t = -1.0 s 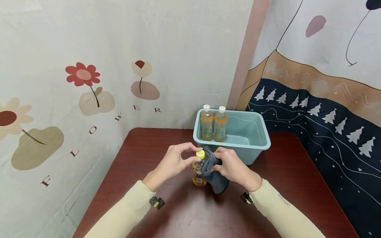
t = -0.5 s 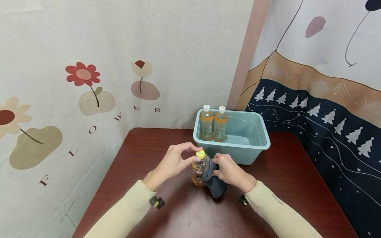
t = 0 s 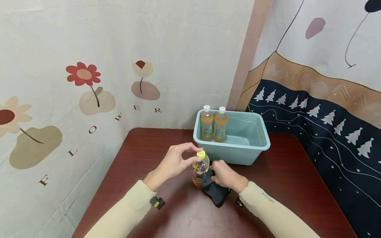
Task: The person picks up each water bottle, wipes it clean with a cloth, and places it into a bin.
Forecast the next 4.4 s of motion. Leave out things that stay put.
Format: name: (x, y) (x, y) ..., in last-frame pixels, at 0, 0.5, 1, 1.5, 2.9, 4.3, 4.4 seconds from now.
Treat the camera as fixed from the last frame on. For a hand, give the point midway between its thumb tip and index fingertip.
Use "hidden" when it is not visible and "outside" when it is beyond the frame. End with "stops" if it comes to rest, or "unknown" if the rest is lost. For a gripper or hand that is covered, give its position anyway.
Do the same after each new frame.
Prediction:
dark gray cloth: (215, 189) (216, 190) (216, 183) (216, 174) (220, 169) (214, 172) (215, 173)
right hand: (205, 180) (206, 180) (205, 172) (204, 163) (211, 160) (201, 163) (203, 164)

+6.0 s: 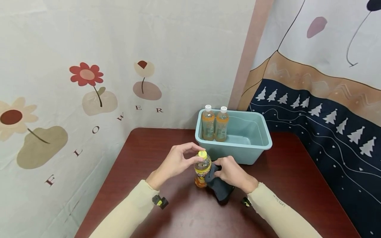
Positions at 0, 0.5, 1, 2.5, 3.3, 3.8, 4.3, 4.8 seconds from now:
dark gray cloth: (218, 184) (219, 172) (216, 171) (218, 190) (219, 176) (217, 170) (217, 172) (218, 178)
right hand: (206, 171) (204, 160) (202, 159) (206, 180) (207, 163) (202, 157) (204, 160) (206, 166)

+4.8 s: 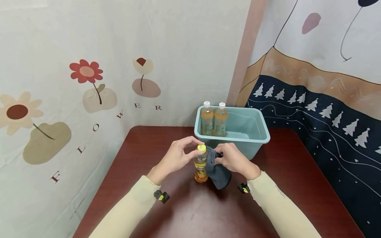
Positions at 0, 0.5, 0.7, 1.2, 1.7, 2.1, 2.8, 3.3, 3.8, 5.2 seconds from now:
dark gray cloth: (217, 172) (218, 183) (218, 184) (218, 181) (220, 169) (217, 164) (222, 164) (222, 164) (218, 163) (219, 184)
right hand: (205, 160) (204, 171) (204, 171) (205, 168) (205, 156) (202, 152) (210, 150) (211, 150) (205, 150) (207, 170)

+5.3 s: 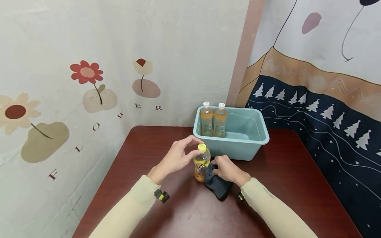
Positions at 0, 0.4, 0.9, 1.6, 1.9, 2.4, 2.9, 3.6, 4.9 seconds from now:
dark gray cloth: (217, 184) (218, 172) (213, 164) (216, 172) (217, 181) (218, 183) (219, 169) (217, 163) (218, 181)
right hand: (206, 171) (206, 158) (200, 151) (206, 161) (208, 170) (206, 171) (205, 156) (204, 152) (207, 168)

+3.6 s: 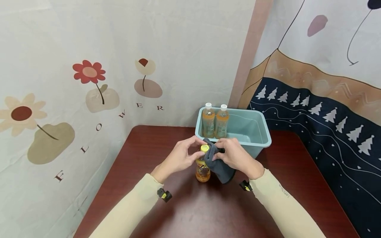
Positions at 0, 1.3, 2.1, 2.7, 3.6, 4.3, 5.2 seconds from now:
dark gray cloth: (219, 165) (219, 182) (218, 166) (218, 168) (219, 181) (220, 185) (218, 165)
right hand: (206, 154) (208, 169) (203, 153) (206, 156) (209, 168) (209, 172) (204, 152)

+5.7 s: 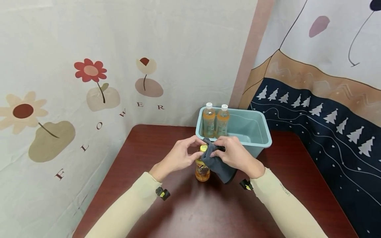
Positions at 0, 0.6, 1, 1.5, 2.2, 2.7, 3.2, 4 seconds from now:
yellow-capped drink bottle: (202, 166) (197, 157) (192, 133) (209, 115) (217, 127) (215, 129) stops
dark gray cloth: (218, 165) (222, 165) (226, 166) (230, 167) (234, 169) (233, 168) (236, 171) (230, 181)
left hand: (200, 150) (191, 139) (182, 109) (201, 93) (214, 115) (212, 118) (206, 118) (187, 132)
right hand: (205, 151) (210, 152) (214, 154) (219, 156) (223, 156) (222, 157) (225, 159) (219, 169)

